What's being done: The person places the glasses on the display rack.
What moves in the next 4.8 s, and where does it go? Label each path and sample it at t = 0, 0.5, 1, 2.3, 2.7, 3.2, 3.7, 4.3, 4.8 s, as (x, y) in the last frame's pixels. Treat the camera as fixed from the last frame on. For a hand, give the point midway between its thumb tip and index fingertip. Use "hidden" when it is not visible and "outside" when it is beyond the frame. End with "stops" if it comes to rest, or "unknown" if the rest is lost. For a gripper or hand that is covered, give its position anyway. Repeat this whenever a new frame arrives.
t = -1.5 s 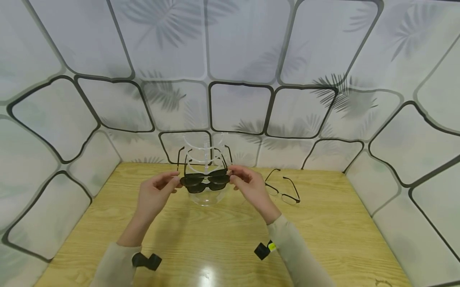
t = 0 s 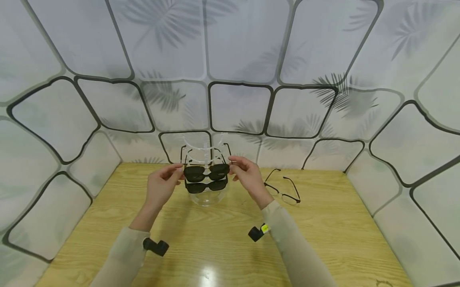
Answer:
left hand: (184, 167) (183, 164) (184, 163) (184, 163) (183, 163) (184, 162) (184, 164) (181, 166) (191, 180)
right hand: (229, 162) (229, 159) (230, 157) (229, 157) (228, 157) (228, 157) (229, 157) (231, 158) (244, 164)

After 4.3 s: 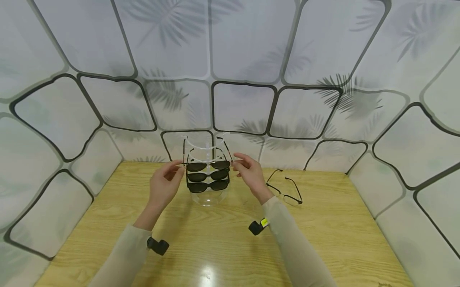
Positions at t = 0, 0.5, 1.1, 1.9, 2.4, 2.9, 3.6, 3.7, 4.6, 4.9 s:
clear half-rim eyeglasses: (282, 194) (282, 194) (282, 194) (282, 194) (282, 194) (283, 193) (282, 195) (281, 195) (281, 188) (282, 184)
left hand: (183, 165) (193, 179) (232, 190) (256, 184) (264, 179) (268, 180) (268, 184) (267, 184) (266, 176) (266, 172)
right hand: (233, 158) (247, 164) (274, 175) (304, 186) (304, 194) (302, 196) (299, 195) (298, 195) (299, 186) (300, 182)

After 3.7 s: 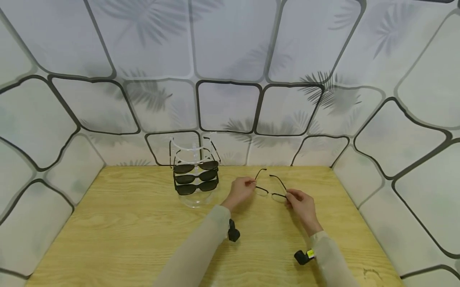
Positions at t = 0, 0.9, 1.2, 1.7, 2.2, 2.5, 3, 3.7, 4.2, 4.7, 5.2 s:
clear half-rim eyeglasses: (270, 193) (270, 186) (271, 182) (266, 176) (260, 168) (255, 165) (247, 158) (224, 156) (210, 153) (201, 153) (196, 153)
left hand: (256, 182) (255, 174) (254, 170) (248, 164) (242, 158) (237, 154) (224, 149) (200, 148) (186, 148) (178, 147) (173, 148)
right hand: (286, 191) (287, 183) (287, 179) (284, 170) (279, 160) (274, 156) (264, 148) (240, 143) (228, 142) (220, 141) (215, 142)

